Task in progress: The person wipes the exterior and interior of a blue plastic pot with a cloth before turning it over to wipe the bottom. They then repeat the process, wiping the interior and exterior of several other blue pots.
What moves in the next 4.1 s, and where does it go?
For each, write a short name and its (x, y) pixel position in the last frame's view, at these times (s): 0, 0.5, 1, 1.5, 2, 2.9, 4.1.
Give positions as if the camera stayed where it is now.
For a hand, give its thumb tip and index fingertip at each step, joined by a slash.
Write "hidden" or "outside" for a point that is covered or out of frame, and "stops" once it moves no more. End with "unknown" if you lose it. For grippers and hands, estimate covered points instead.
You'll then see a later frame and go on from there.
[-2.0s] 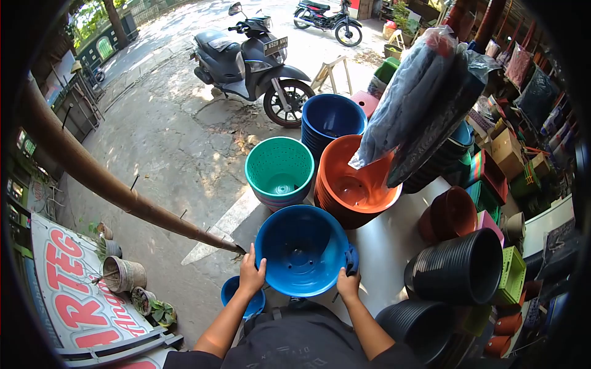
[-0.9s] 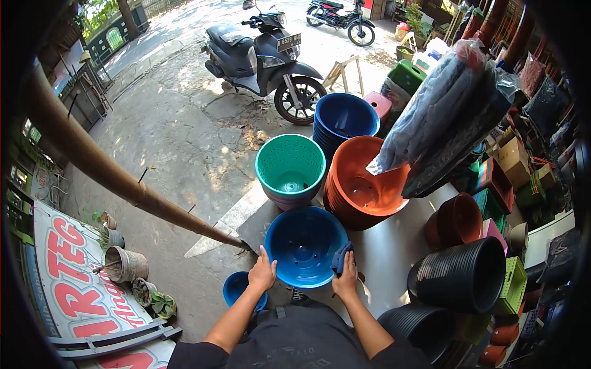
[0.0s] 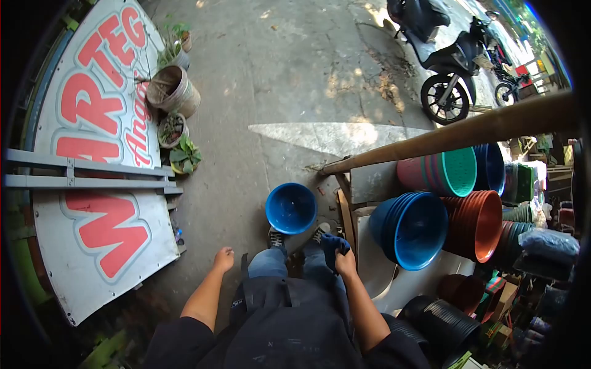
blue plastic pot: (291, 208) (291, 208) (290, 207) (292, 208) (308, 210) (331, 226) (328, 249)
dark blue cloth: (334, 245) (312, 222) (312, 210) (320, 209) (317, 215) hidden hidden
left hand: (232, 252)/(231, 249) (257, 227)/(253, 221) (269, 215)/(263, 210) (266, 216)/(263, 210) (267, 231)/(266, 213) (273, 260)/(270, 237) (263, 268)/(265, 244)
right hand: (338, 250)/(339, 244) (314, 219)/(320, 211) (313, 207)/(317, 202) (323, 208)/(326, 203) (319, 228)/(327, 204) (311, 211)/(316, 206) (304, 229)/(303, 222)

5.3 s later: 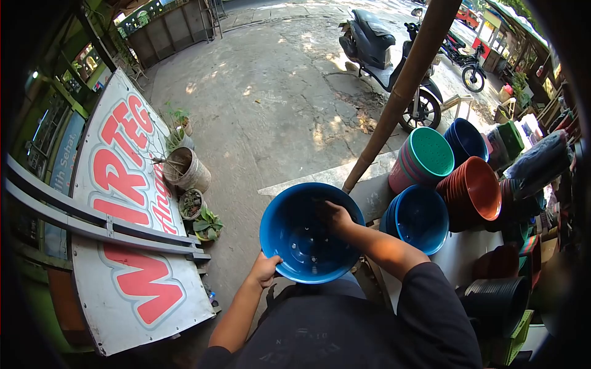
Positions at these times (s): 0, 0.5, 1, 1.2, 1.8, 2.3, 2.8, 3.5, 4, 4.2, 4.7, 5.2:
blue plastic pot: (312, 232) (326, 238) (336, 233) (323, 233) (322, 227) (325, 225) (325, 224) (329, 225) (341, 241) (340, 236) (289, 233) (282, 242)
dark blue cloth: (322, 213) (300, 233) (305, 231) (309, 254) (342, 211) (293, 228) (294, 229) (302, 261) (334, 196) (294, 217) (292, 271) (320, 257)
left hand: (282, 260)/(283, 247) (294, 270)/(290, 252) (305, 269)/(302, 254) (290, 261)/(287, 245) (283, 245)/(287, 226) (287, 239)/(287, 231) (289, 244)/(288, 232) (285, 238)/(287, 227) (298, 251)/(301, 238) (298, 240)/(301, 230) (269, 266)/(269, 256) (256, 272)/(253, 259)
right hand: (325, 226)/(314, 212) (292, 218)/(281, 231) (297, 225)/(296, 236) (303, 258)/(300, 249) (331, 222)/(320, 210) (293, 222)/(280, 234) (297, 228)/(291, 236) (301, 273)/(293, 266) (344, 219)/(328, 206) (312, 242)/(292, 213) (287, 288)/(281, 266) (320, 268)/(313, 264)

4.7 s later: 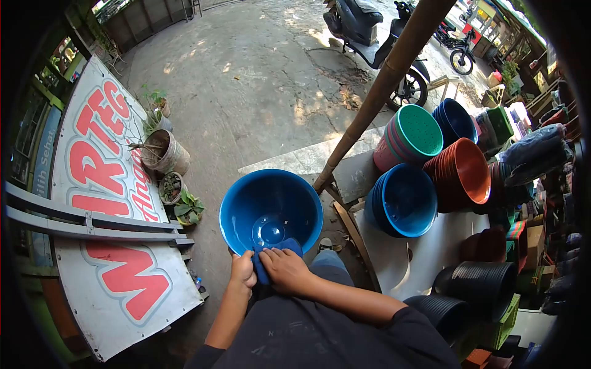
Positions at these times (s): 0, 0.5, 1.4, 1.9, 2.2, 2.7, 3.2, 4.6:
blue plastic pot: (271, 216) (263, 226) (266, 211) (265, 214) (278, 235) (257, 215) (278, 209) (281, 200)
dark blue cloth: (275, 257) (304, 241) (300, 240) (292, 248) (320, 214) (332, 176) (276, 241) (324, 232)
left hand: (252, 252)/(251, 242) (239, 260)/(234, 245) (237, 242)/(215, 223) (250, 252)/(251, 254) (244, 270)/(251, 271) (248, 258)/(250, 249) (226, 224)/(256, 216) (227, 223)/(249, 212)
right hand: (272, 276)/(264, 253) (305, 253)/(297, 249) (301, 251)/(292, 245) (298, 252)/(286, 246) (326, 226)/(312, 223) (333, 185)/(327, 175) (276, 270)/(252, 250) (305, 245)/(331, 208)

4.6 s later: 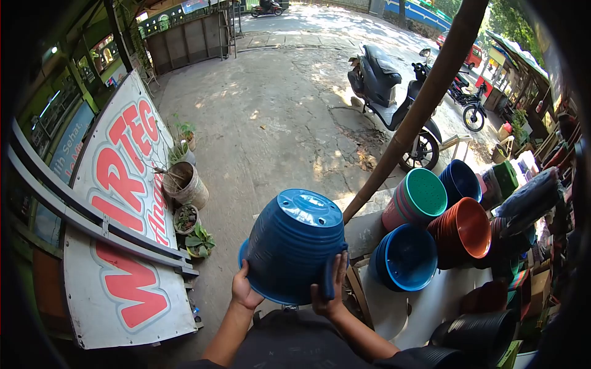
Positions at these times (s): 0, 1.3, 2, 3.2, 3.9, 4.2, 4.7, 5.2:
blue plastic pot: (295, 247) (284, 258) (295, 267) (281, 256) (269, 248) (272, 244) (293, 259) (296, 260)
dark blue cloth: (330, 276) (304, 280) (326, 236) (311, 288) (307, 299) (342, 269) (339, 268) (349, 278)
left hand: (246, 259)/(266, 253) (236, 258)/(255, 255) (262, 285)/(264, 270) (238, 266)/(255, 256) (233, 257)/(248, 250) (261, 261)/(260, 254) (300, 299)/(304, 296) (301, 309)/(308, 296)
right hand: (312, 286)/(337, 257) (283, 300)/(278, 280) (320, 247)/(319, 227) (307, 295)/(298, 265) (319, 304)/(303, 291) (349, 268)/(335, 263) (328, 272)/(337, 257) (337, 280)/(348, 265)

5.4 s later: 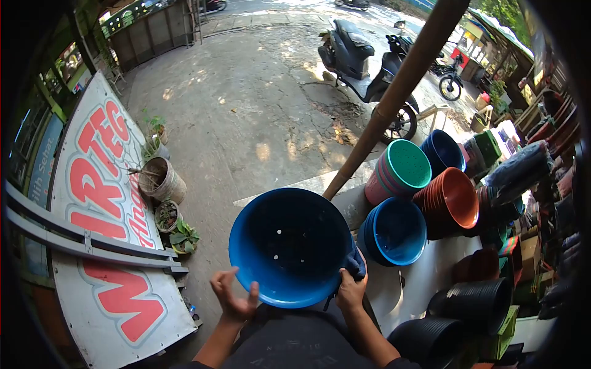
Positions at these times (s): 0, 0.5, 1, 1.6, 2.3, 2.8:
blue plastic pot: (291, 247) (356, 247) (398, 234) (382, 235) (381, 233) (384, 225)
dark blue cloth: (355, 265) (422, 273) (445, 263) (422, 257) (417, 269) (349, 347)
left hand: (254, 286)/(233, 270) (324, 244)/(325, 241) (395, 216)/(392, 199) (380, 224)/(378, 206) (379, 223)/(372, 211) (292, 258)/(290, 256)
right hand: (341, 269)/(353, 249) (414, 273)/(426, 258) (440, 262)/(452, 254) (416, 261)/(427, 254) (412, 271)/(421, 267) (353, 344)/(353, 346)

